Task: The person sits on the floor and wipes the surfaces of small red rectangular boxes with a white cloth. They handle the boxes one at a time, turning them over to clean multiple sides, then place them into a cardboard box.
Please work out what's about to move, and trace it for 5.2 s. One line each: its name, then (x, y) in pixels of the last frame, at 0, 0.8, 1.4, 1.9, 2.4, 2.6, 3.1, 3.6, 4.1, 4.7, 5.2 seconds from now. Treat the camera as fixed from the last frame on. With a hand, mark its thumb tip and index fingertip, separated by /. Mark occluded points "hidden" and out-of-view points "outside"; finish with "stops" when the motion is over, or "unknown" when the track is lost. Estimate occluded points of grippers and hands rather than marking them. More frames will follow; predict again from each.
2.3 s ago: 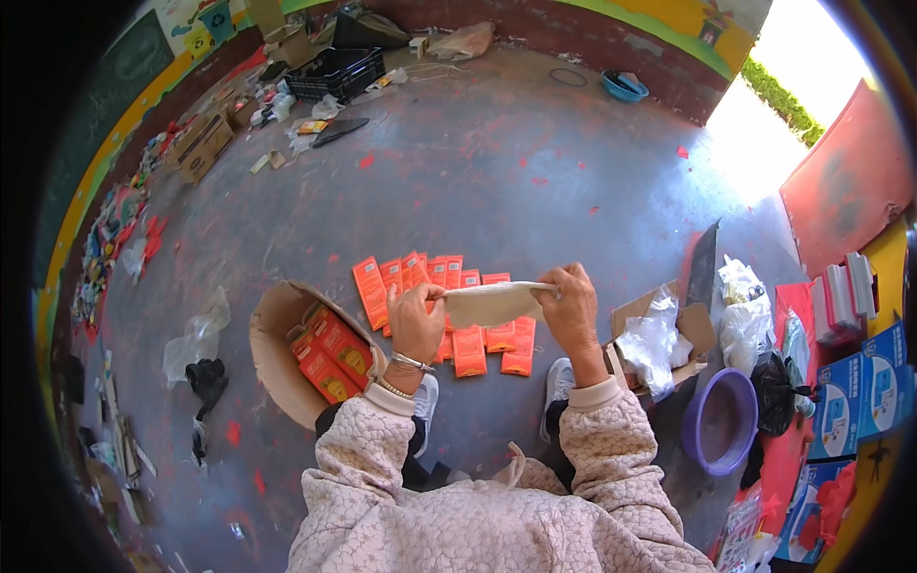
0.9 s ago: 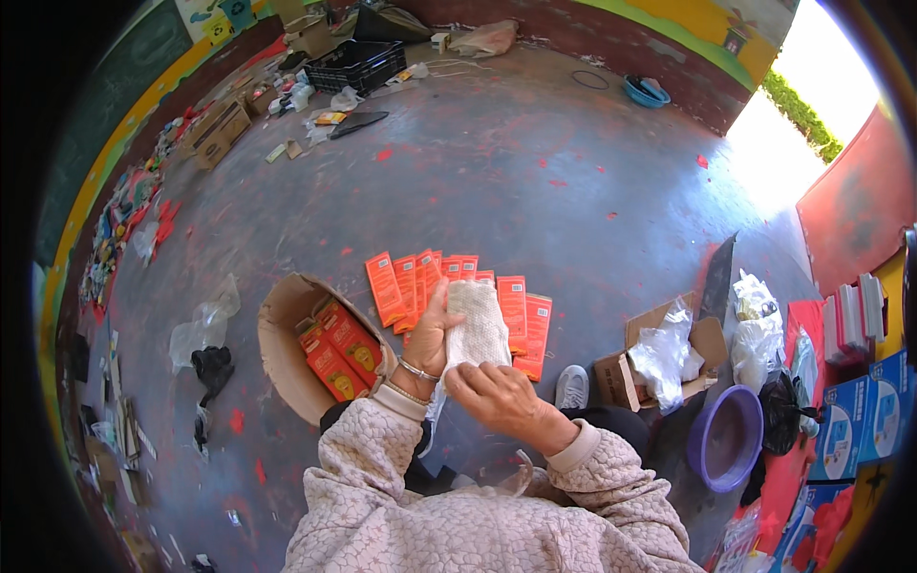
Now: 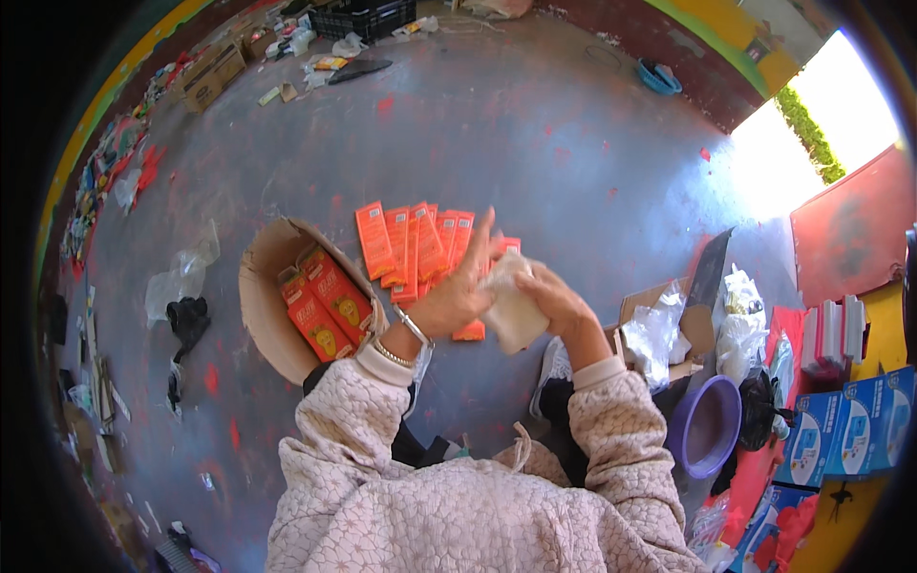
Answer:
white cloth: (513, 304) (478, 358) (484, 370) (515, 342) (565, 292) (559, 327) (543, 354) (529, 379) (524, 387) (530, 387) (527, 380)
flat red rectangular box: (468, 324) (468, 324) (468, 314) (542, 263) (540, 213) (538, 206) (506, 232) (475, 259) (477, 271) (482, 308) (485, 307)
left hand: (493, 289)/(485, 212) (389, 238)/(389, 218) (429, 247)/(436, 232) (461, 247)/(470, 235) (452, 237)/(452, 220) (482, 255)/(490, 237) (447, 235)/(478, 231) (386, 237)/(474, 212) (452, 235)/(500, 241) (441, 227)/(503, 228) (464, 233)/(504, 250)
right hand: (513, 269)/(494, 264) (478, 340)/(488, 343) (476, 351)/(478, 349) (535, 307)/(538, 301) (554, 262)/(543, 252) (548, 285)/(532, 265) (532, 311)/(512, 293) (516, 344)/(492, 326) (495, 358)/(482, 345) (502, 360)/(482, 353) (500, 347)/(480, 341)

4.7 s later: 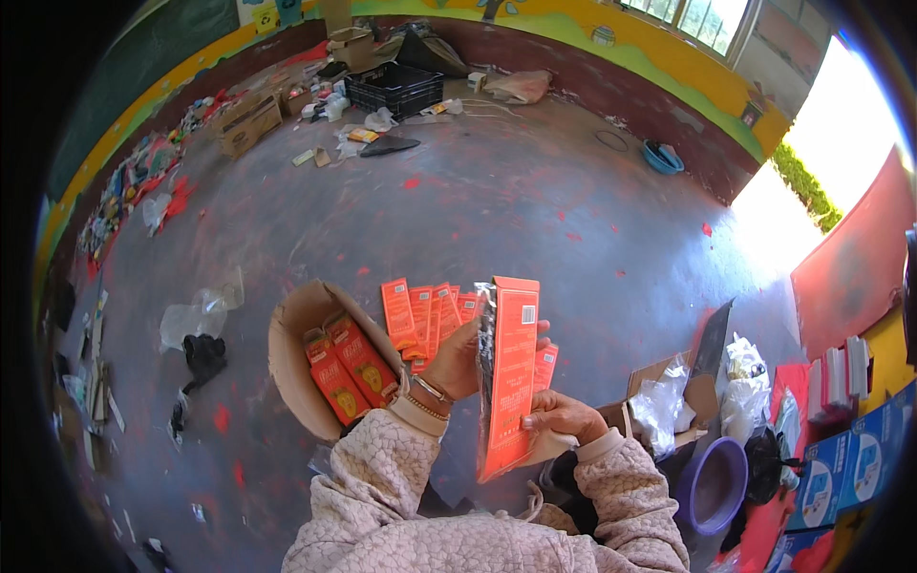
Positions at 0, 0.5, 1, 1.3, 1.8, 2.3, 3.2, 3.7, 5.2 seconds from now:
white cloth: (549, 446) (546, 440) (547, 434) (602, 378) (539, 365) (587, 309) (504, 401) (535, 398) (573, 429)
flat red rectangular box: (510, 375) (512, 375) (520, 359) (522, 366) (531, 396) (533, 398) (508, 362) (486, 328) (502, 330)
left hand: (484, 303)/(532, 307) (500, 310)/(530, 326) (524, 354)/(527, 317) (527, 364)/(535, 330) (545, 387)/(553, 356) (545, 383)/(553, 355) (494, 322)/(508, 322) (462, 298)/(473, 289) (488, 323)/(531, 324)
right hand: (525, 421)/(507, 416) (522, 411)/(504, 406) (523, 400)/(509, 397) (611, 342)/(603, 335) (537, 368)/(531, 359) (583, 340)/(575, 320) (530, 406)/(517, 402) (536, 400)/(539, 380) (520, 402)/(516, 369)

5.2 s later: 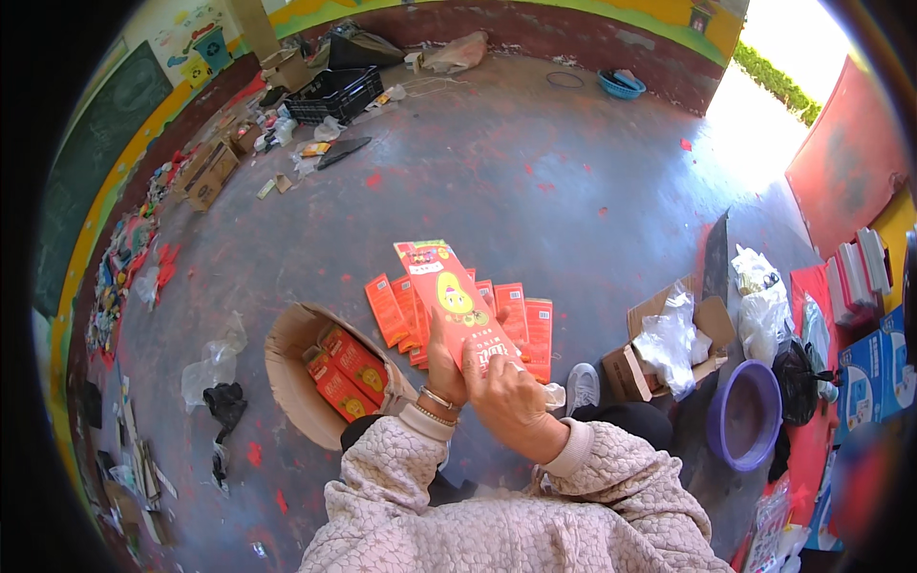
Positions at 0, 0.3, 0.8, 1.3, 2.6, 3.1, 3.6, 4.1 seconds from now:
white cloth: (550, 395) (528, 399) (523, 323) (523, 331) (526, 407) (507, 393) (571, 293) (647, 276)
flat red rectangular box: (458, 307) (467, 314) (519, 351) (530, 379) (455, 307) (488, 278) (502, 301) (535, 327)
left hand: (431, 306)/(483, 293) (428, 296)/(497, 293) (491, 343)/(541, 353) (516, 382)/(554, 384) (418, 295)/(479, 277) (491, 337)/(515, 330) (499, 345)/(508, 327) (496, 368)/(514, 342)
right hand: (488, 378)/(474, 345) (513, 363)/(512, 325) (531, 300)/(527, 273) (539, 293)/(530, 280) (501, 365)/(491, 370) (502, 337)/(489, 337) (562, 301)/(569, 275) (654, 252)/(657, 249)

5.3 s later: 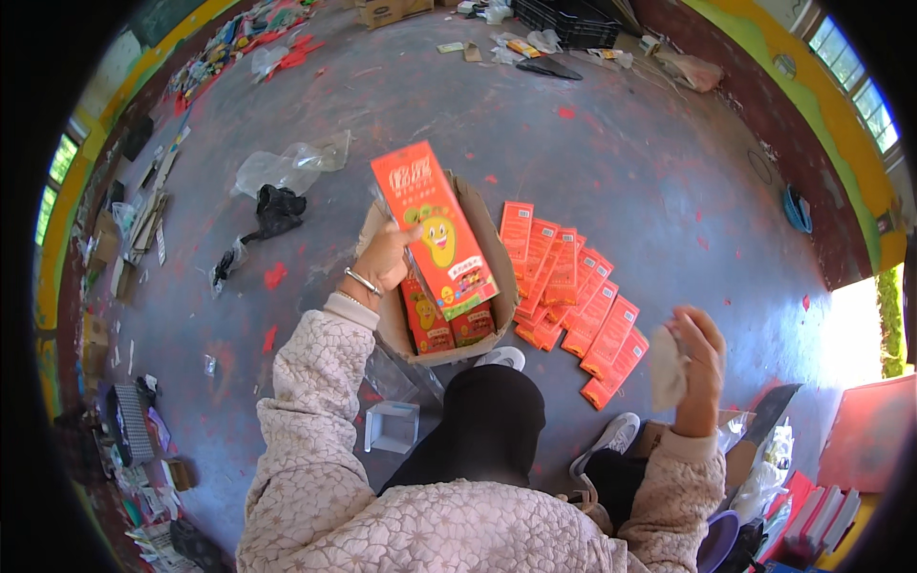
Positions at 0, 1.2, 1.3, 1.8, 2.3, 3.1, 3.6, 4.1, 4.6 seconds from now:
white cloth: (665, 368) (649, 397) (649, 396) (645, 398) (645, 407) (641, 411) (667, 382) (672, 393) (673, 363)
flat red rectangular box: (434, 229) (468, 293) (458, 288) (460, 236) (449, 263) (464, 265) stops
left hand: (423, 224)/(432, 210) (462, 294)/(452, 297) (451, 284)/(450, 286) (441, 219)/(448, 221) (464, 263)/(461, 260) (457, 292)/(460, 254) (492, 219)/(508, 199) (685, 380)/(688, 364) (679, 359)/(676, 350)
right hand: (689, 315)/(680, 311) (660, 359)/(656, 363) (658, 357)/(654, 361) (653, 362)/(647, 366) (652, 375)/(647, 376) (645, 380)/(642, 382) (687, 349)/(688, 341) (689, 377)/(709, 344) (681, 362)/(680, 346)

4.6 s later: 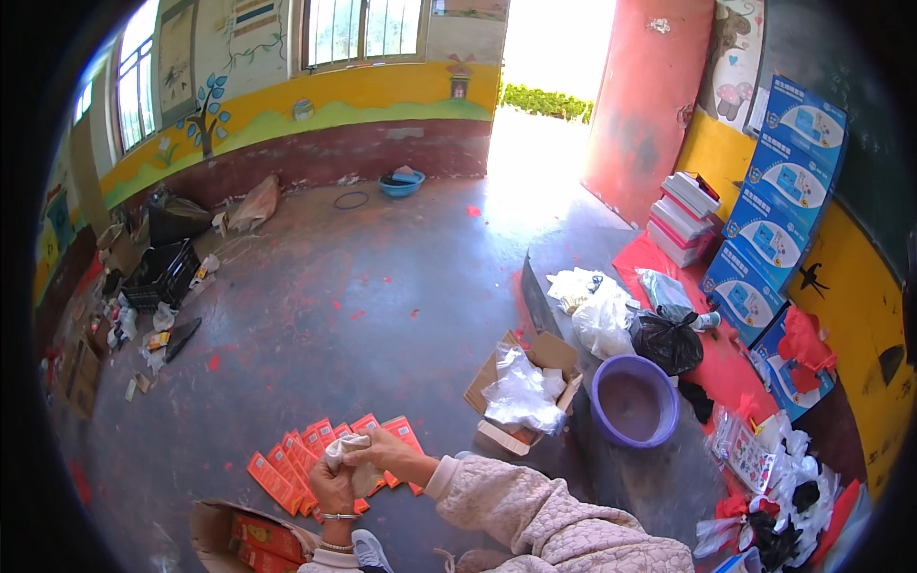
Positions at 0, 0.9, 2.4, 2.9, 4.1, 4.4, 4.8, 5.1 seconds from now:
white cloth: (351, 458) (339, 474) (431, 498) (428, 466) (390, 502) (401, 514) (399, 510) (404, 500)
flat red rectangular box: (405, 448) (405, 448) (418, 462) (427, 420) (327, 431) (326, 458) (340, 448) (341, 439)
left hand: (350, 452)/(346, 448) (303, 452)/(337, 441) (307, 481)/(305, 473) (312, 478)/(309, 469) (315, 476)/(322, 453) (281, 486)/(318, 444) (310, 482)/(331, 441) (314, 457)/(323, 447)
right hand: (347, 456)/(341, 446) (339, 476)/(331, 467) (424, 485)/(432, 480) (431, 445)/(436, 443) (354, 482)/(343, 475) (365, 498)/(352, 497) (364, 490)/(356, 494) (361, 486)/(361, 485)

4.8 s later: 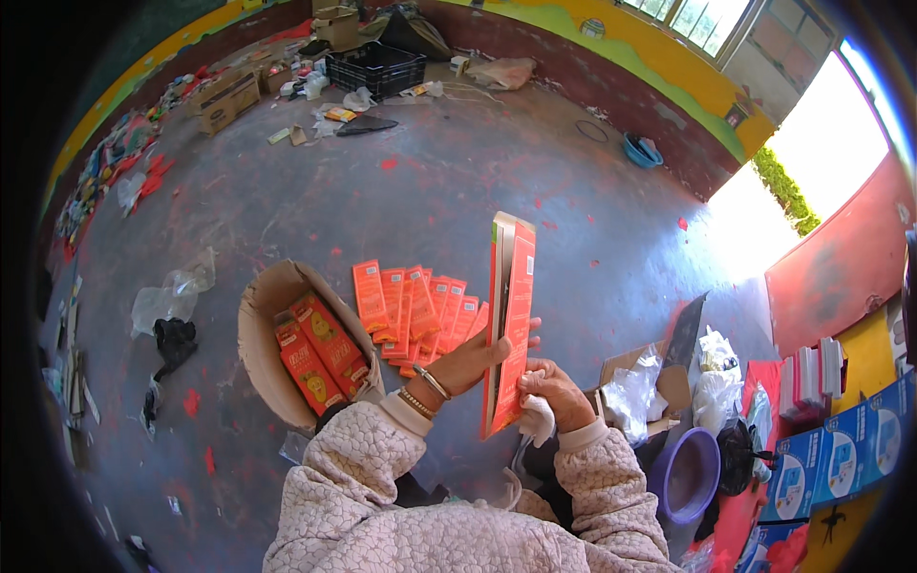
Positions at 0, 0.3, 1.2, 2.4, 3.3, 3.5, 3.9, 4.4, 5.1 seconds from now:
white cloth: (536, 418) (535, 410) (577, 382) (634, 346) (480, 440) (565, 380) (512, 367) (527, 352) (533, 419)
flat red rectangular box: (509, 324) (508, 316) (520, 385) (508, 395) (469, 336) (457, 319) (457, 318) (458, 319) (486, 348)
left hand: (509, 340)/(530, 315) (499, 316)/(509, 313) (528, 370)/(532, 372) (517, 374)/(524, 372) (448, 300)/(468, 304) (426, 289)/(445, 289) (431, 293)/(453, 292) (432, 298)/(447, 299) (472, 311)/(492, 317)
right hand: (525, 379)/(505, 375) (514, 371)/(504, 368) (583, 326)/(568, 327) (644, 318)/(647, 317) (473, 437)/(482, 434) (559, 360)/(557, 363) (514, 361)/(522, 359) (531, 348)/(538, 351) (498, 380)/(494, 387)

